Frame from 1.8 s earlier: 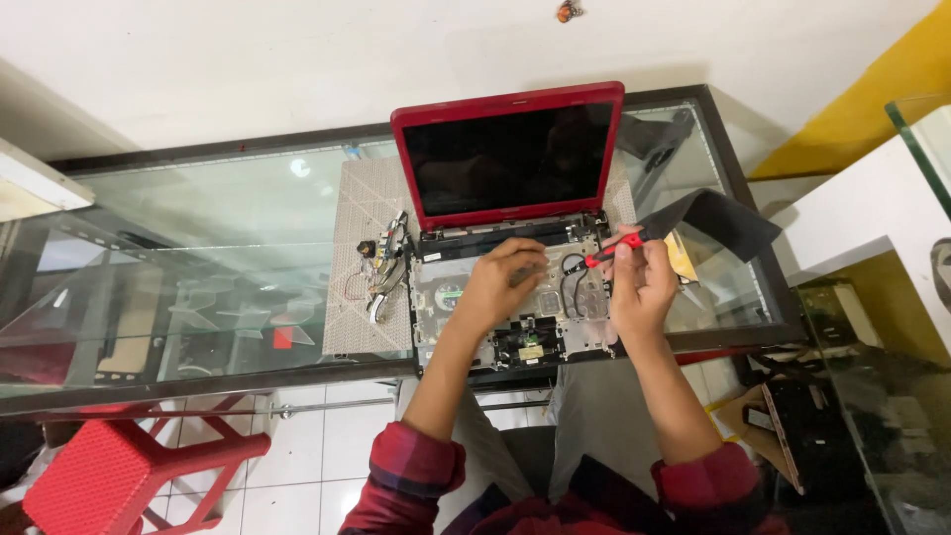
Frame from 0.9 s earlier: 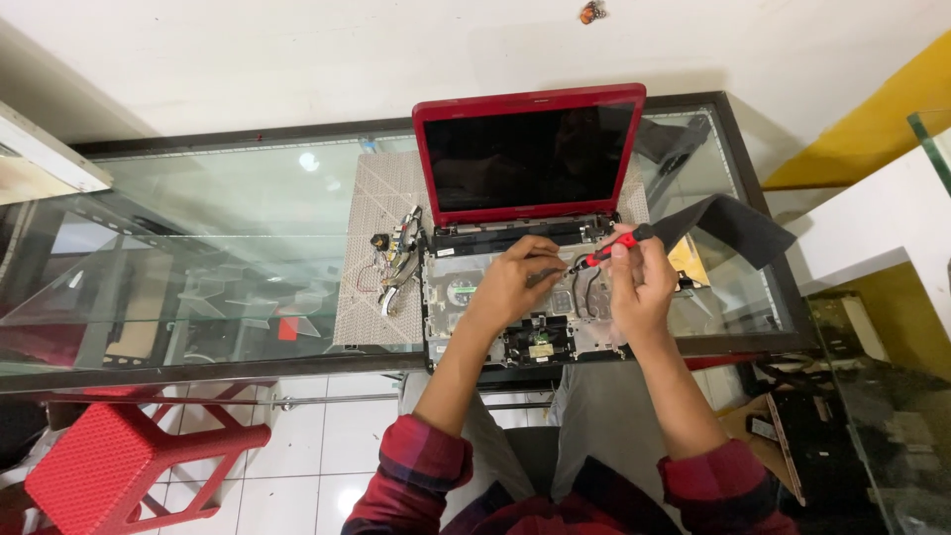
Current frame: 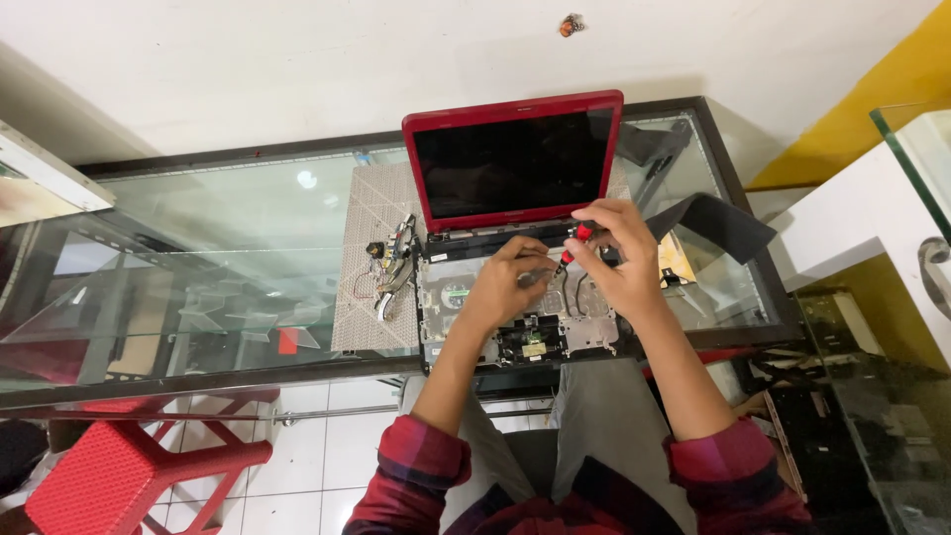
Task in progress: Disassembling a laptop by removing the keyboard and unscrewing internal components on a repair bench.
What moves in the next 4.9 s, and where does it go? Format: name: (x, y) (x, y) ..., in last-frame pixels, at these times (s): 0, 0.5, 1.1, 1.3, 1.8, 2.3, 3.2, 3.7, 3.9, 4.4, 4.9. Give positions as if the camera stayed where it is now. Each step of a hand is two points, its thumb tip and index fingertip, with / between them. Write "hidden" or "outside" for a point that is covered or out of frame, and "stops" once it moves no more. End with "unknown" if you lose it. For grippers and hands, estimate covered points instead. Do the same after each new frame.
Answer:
red and black screwdriver: (575, 245) (577, 241) (567, 244) (571, 247) (623, 243) (640, 262) (638, 267) (639, 267) (639, 268) (635, 267) (613, 248)
right hand: (569, 240)/(574, 214) (577, 234)/(593, 223) (577, 238)/(579, 205) (560, 251)/(571, 217) (634, 237)/(667, 211) (654, 258)/(683, 240) (653, 261)/(682, 242) (653, 261)/(682, 241) (655, 261)/(681, 243) (649, 263)/(682, 242) (624, 247)/(658, 217)

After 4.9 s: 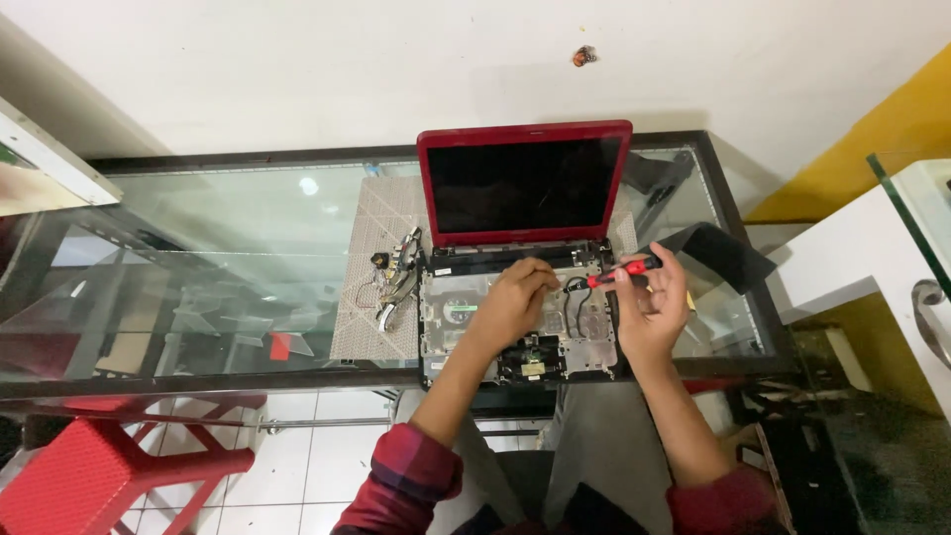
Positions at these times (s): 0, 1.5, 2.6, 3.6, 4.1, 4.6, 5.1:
red and black screwdriver: (615, 273) (559, 264) (570, 266) (599, 243) (623, 280) (620, 287) (620, 274)
left hand: (545, 288)/(556, 289) (556, 293)/(560, 279) (563, 297)/(561, 284) (553, 304)/(554, 292) (553, 294)/(554, 292) (558, 292)/(559, 286) (548, 303)/(550, 290)
right hand: (627, 273)/(661, 246) (560, 254)/(549, 233) (556, 263)/(569, 228) (616, 229)/(610, 222) (649, 268)/(644, 264) (645, 276)/(638, 270) (647, 268)/(646, 256)

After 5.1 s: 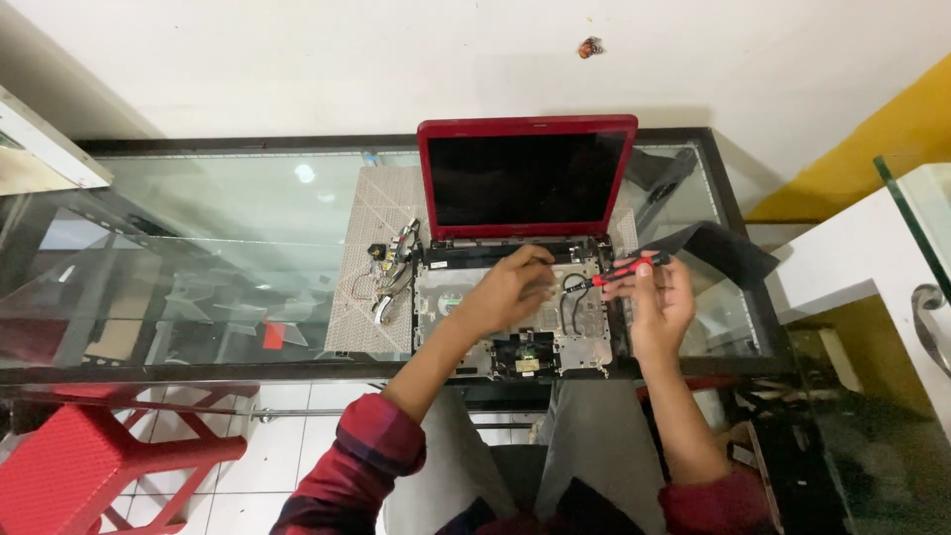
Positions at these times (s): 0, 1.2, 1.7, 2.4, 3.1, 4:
red and black screwdriver: (620, 272) (573, 264) (568, 262) stops
left hand: (546, 300)/(548, 286) (559, 290)/(567, 278) (560, 296)/(556, 286) (562, 295)/(558, 285) (555, 293)/(555, 277) (561, 290)/(564, 278)
right hand: (648, 266)/(647, 254) (583, 260)/(571, 227) (561, 263)/(559, 230) (558, 260)/(557, 241) (570, 251)/(574, 214) (559, 250)/(557, 223)

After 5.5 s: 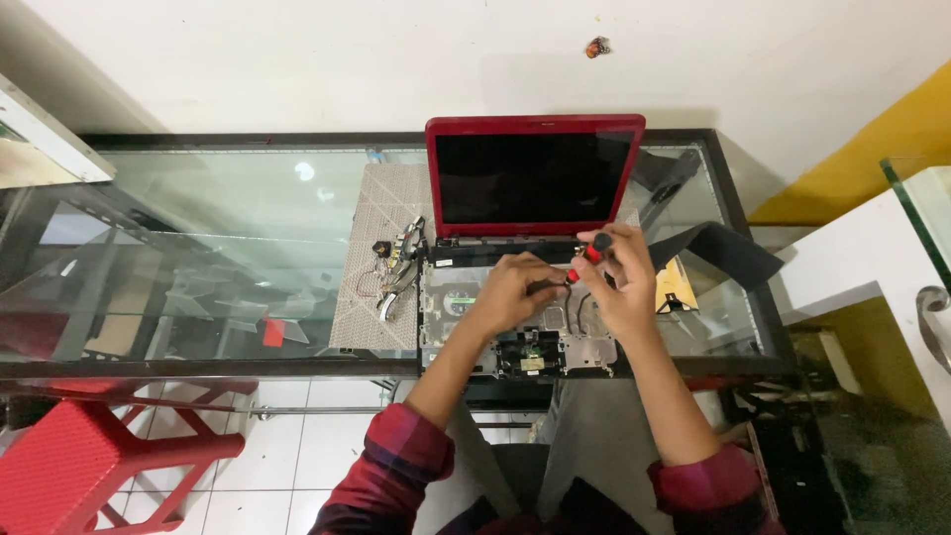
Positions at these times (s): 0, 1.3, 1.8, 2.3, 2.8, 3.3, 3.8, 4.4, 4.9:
red and black screwdriver: (584, 263) (581, 265) (576, 259) (627, 271) (625, 273) (626, 273) (628, 277) (629, 277) (551, 279)
left hand: (564, 294)/(567, 284) (561, 297)/(562, 286) (561, 293)/(563, 281) (562, 295)/(561, 292) (563, 296)/(565, 281) (565, 292)/(561, 283) (455, 311)/(467, 305) (440, 354)/(437, 332) (450, 329)/(457, 322)
right hand: (579, 257)/(583, 235) (571, 264)/(577, 245) (579, 258)/(571, 237) (643, 265)/(643, 255) (640, 269)/(644, 256) (642, 269)/(643, 258) (645, 270)/(644, 262) (646, 271)/(645, 262) (560, 281)/(561, 259)

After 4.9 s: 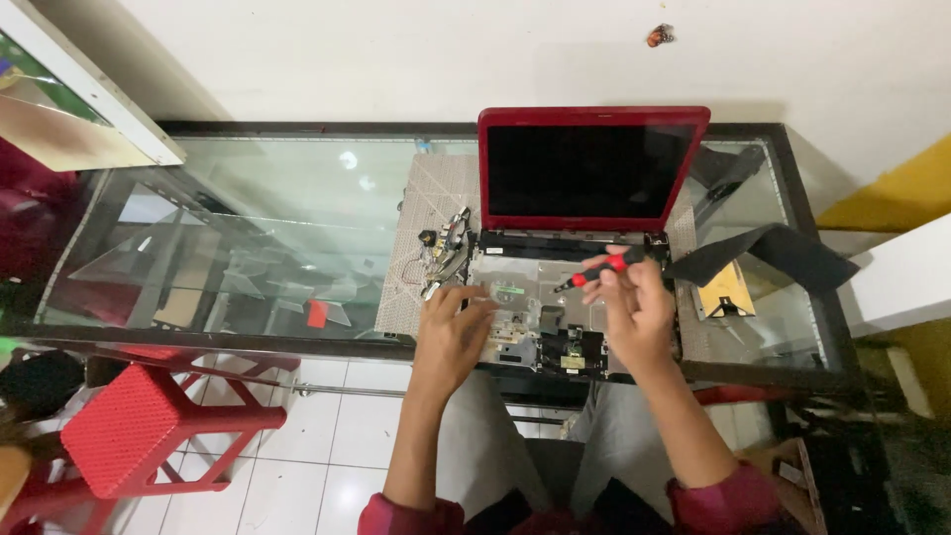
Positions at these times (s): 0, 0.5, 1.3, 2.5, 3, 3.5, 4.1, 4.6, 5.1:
red and black screwdriver: (597, 270) (566, 273) (546, 274) (541, 266) (539, 263) (538, 271) (543, 273) stops
left hand: (490, 316)/(498, 310) (523, 321)/(515, 300) (521, 322)/(516, 299) (534, 289)/(544, 270) (537, 284)/(537, 264) (541, 298)/(536, 270) (546, 298)/(537, 275) stops
right hand: (607, 273)/(608, 251) (576, 275)/(575, 252) (550, 278)/(543, 245) (541, 264)/(536, 249) (537, 270)/(529, 249) (530, 276)/(536, 237) (538, 279)/(545, 248) stops

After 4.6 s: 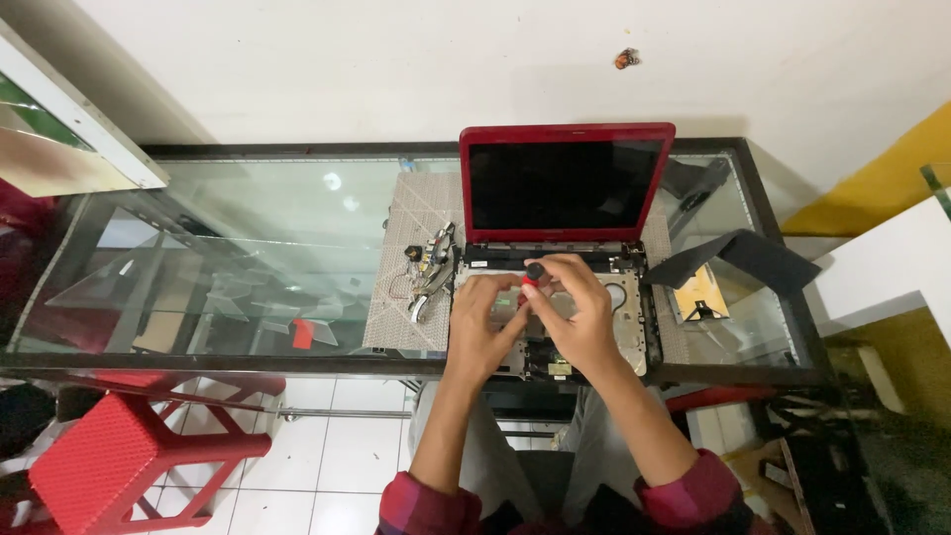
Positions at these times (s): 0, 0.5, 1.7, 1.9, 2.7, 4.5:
left hand: (529, 304)/(522, 289) (531, 307)/(522, 292) (523, 319)/(516, 293) (608, 403)/(606, 351) (213, 397)/(264, 378) (290, 442)/(337, 390)
right hand: (526, 284)/(527, 259) (522, 286)/(524, 261) (523, 292)/(518, 266) (528, 284)/(522, 260) (541, 292)/(535, 271) (552, 290)/(548, 270)

